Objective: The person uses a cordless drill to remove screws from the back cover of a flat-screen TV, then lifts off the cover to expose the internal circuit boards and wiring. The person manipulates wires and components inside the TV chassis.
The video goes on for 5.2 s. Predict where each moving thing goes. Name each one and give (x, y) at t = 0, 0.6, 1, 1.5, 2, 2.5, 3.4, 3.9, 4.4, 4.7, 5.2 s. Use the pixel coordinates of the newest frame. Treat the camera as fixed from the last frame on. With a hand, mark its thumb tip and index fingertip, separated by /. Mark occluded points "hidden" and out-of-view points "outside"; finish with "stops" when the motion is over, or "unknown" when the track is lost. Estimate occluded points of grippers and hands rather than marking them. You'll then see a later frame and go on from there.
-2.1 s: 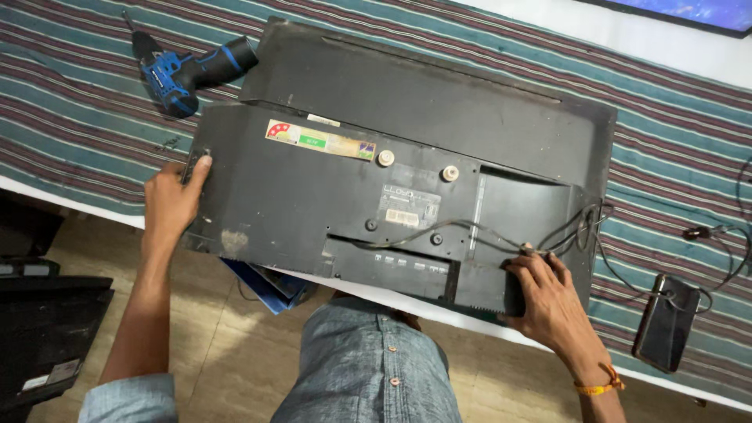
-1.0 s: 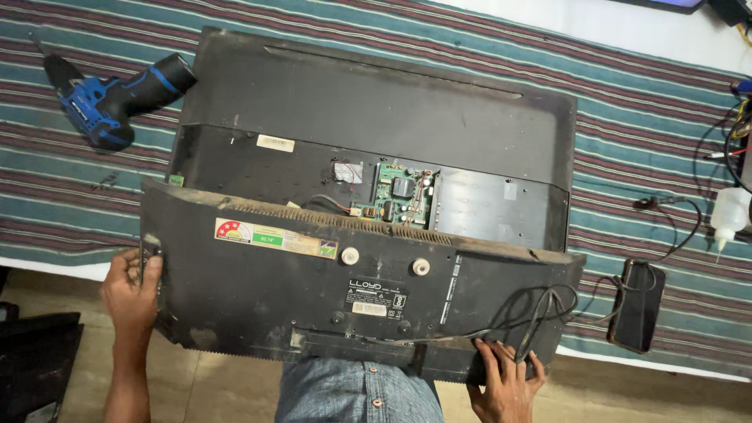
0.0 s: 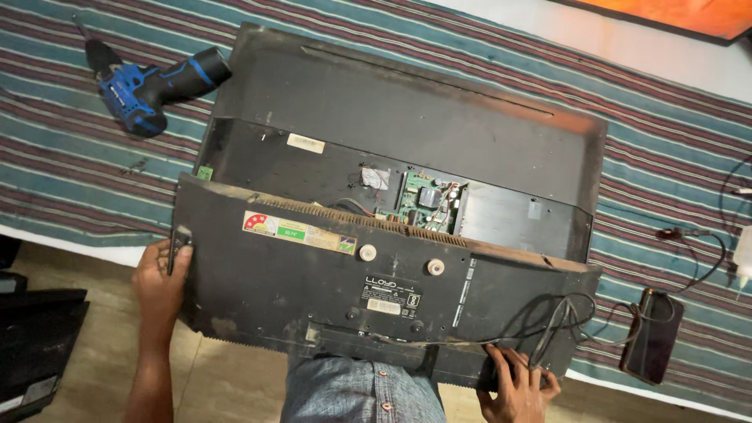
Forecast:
black plastic TV back cover: (378, 288) (376, 287) (377, 275) (366, 118) (377, 131) (383, 153) stops
left hand: (186, 248)/(173, 242) (188, 244)/(173, 239) (164, 234)/(150, 231) (157, 64)/(162, 80) (171, 120)/(167, 115) (192, 205)/(176, 197) (305, 264)/(297, 243) (303, 260)/(295, 240) (302, 254)/(292, 235) stops
right hand: (481, 390)/(491, 344) (477, 388)/(489, 344) (498, 391)/(516, 347) (499, 238)/(523, 169) (506, 234)/(545, 189) (519, 287)/(540, 282) (516, 294)/(531, 288) (514, 294)/(529, 286) (512, 291)/(527, 283) stops

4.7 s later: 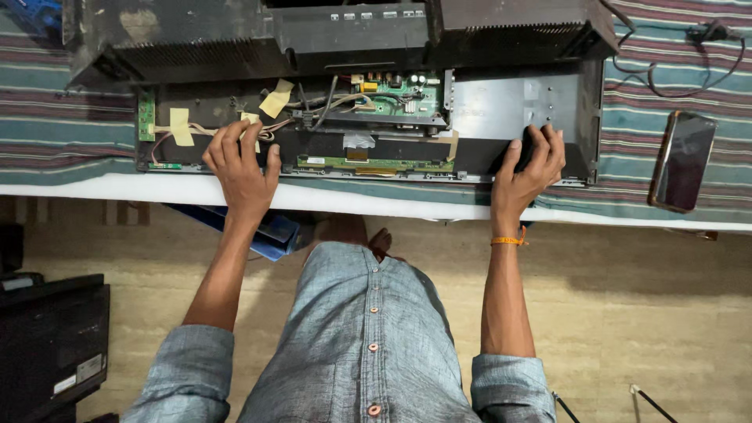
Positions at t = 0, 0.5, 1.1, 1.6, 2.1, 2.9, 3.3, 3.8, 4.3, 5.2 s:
black power cord with plug: (623, 53) (623, 53) (623, 53) (623, 53) (623, 53) (623, 53) (623, 53) (623, 53) (623, 53) outside
right hand: (517, 142)/(532, 129) (516, 144)/(529, 129) (516, 142)/(528, 128) (516, 142)/(529, 128) (515, 143)/(529, 129) (515, 141)/(529, 128) (516, 142)/(529, 128) (515, 142)/(529, 128) (512, 143)/(528, 130) outside

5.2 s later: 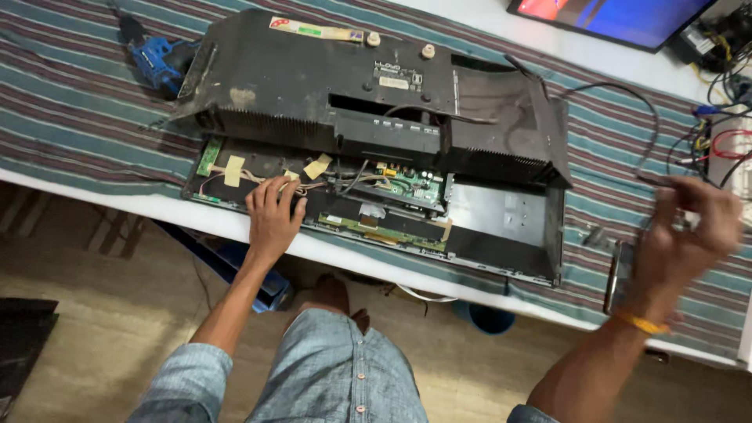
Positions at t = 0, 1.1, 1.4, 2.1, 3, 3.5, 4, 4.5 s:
black plastic TV back cover: (376, 94) (378, 92) (382, 101) (400, 92) (418, 56) (416, 57) (420, 53) (413, 59)
black power cord with plug: (576, 89) (478, 226) (484, 226) (506, 209) (514, 158) (526, 153) stops
left hand: (304, 202)/(296, 182) (336, 124)/(348, 138) (339, 126)/(351, 140) (317, 64)/(338, 76) outside/(355, 21) outside/(364, 21) stops
right hand: (662, 205)/(664, 199) (399, 334)/(410, 321) (403, 331)/(415, 320) (417, 308)/(428, 293) (437, 208)/(443, 197) (437, 119)/(441, 109) (430, 93)/(437, 76) (545, 85)/(620, 57)

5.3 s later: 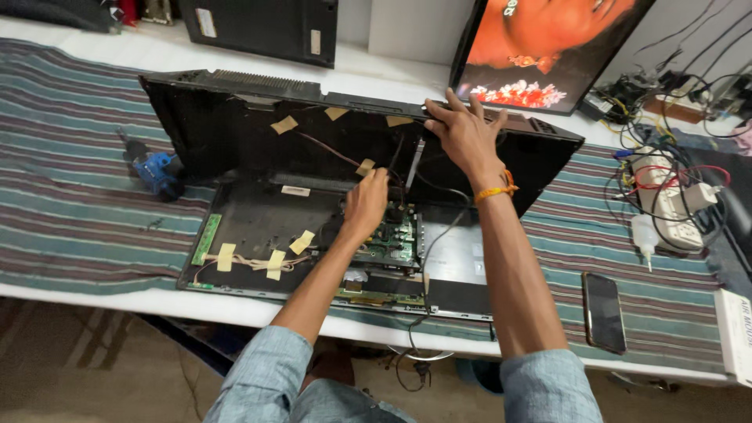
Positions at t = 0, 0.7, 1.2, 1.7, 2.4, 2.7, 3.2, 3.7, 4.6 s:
black power cord with plug: (447, 229) (438, 243) (379, 270) (330, 305) (362, 295) (396, 264) (370, 249) (321, 312) (317, 280)
left hand: (388, 175)/(386, 175) (386, 247)/(379, 250) (357, 335)/(354, 327) (319, 366)/(319, 348) (380, 184)/(367, 165) (429, 149)/(420, 142) (372, 229)/(365, 231) (290, 407)/(284, 408) (342, 236)/(345, 224)
right hand: (429, 124)/(429, 104) (443, 110)/(452, 73) (445, 111)/(442, 104) (451, 116)/(446, 103) (449, 122)/(446, 106) (448, 122)/(446, 103) (450, 122)/(448, 106) (451, 117)/(449, 102) (452, 124)/(449, 107)

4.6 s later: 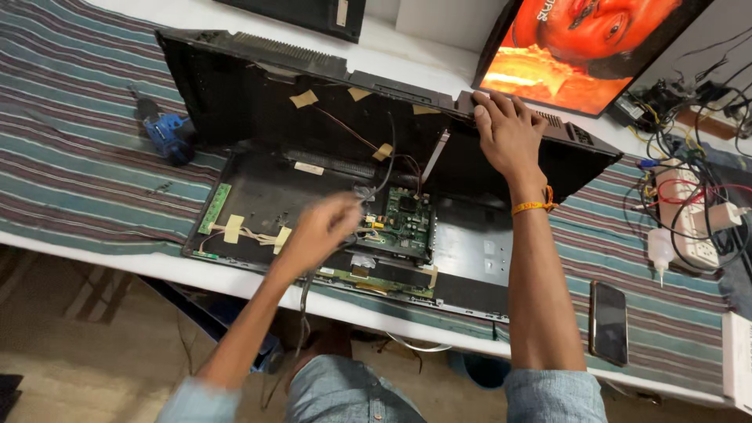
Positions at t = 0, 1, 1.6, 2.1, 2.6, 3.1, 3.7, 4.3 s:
black plastic TV back cover: (382, 120) (383, 123) (377, 124) (376, 134) (382, 130) (394, 95) (244, 111) (110, 225)
black power cord with plug: (323, 261) (396, 129) (396, 134) (355, 238) (312, 273) (305, 268) stops
left hand: (354, 219)/(357, 206) (401, 113)/(404, 118) (401, 127)/(399, 123) (387, 160)/(389, 141) (294, 199)/(289, 189) (289, 202)/(279, 184) (106, 155)/(19, 99) outside
right hand: (479, 113)/(478, 95) (461, 112)/(474, 92) (460, 121)/(474, 98) (433, 83)/(441, 96) (410, 146)/(428, 97) (430, 89)/(437, 59) (273, 58)/(258, 35) (239, 81)/(224, 32)

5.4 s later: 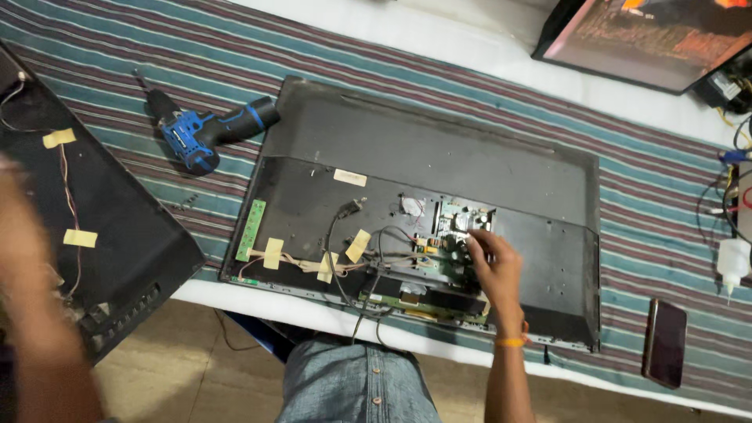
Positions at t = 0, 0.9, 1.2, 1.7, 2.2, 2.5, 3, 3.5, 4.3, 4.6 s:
thin red and black wire: (452, 237) (417, 211) (420, 218) (423, 195) (443, 211) (434, 235) (431, 212) (420, 173) stops
left hand: (28, 163)/(35, 170) (413, 217)/(412, 218) (407, 208)/(407, 215) (392, 195)/(392, 190) (444, 220)/(443, 224) (415, 241)/(412, 244) (395, 206)/(386, 221) (411, 159)/(403, 172) (401, 152)/(393, 165) (402, 150)/(392, 164)
right hand: (468, 241)/(471, 231) (422, 211)/(418, 215) (434, 216)/(430, 219) (456, 195)/(451, 190) (454, 200)/(450, 193) (454, 228)/(454, 221) (471, 221)/(470, 212) (434, 198)/(434, 183) (436, 170)/(429, 170) (439, 170)/(433, 169)

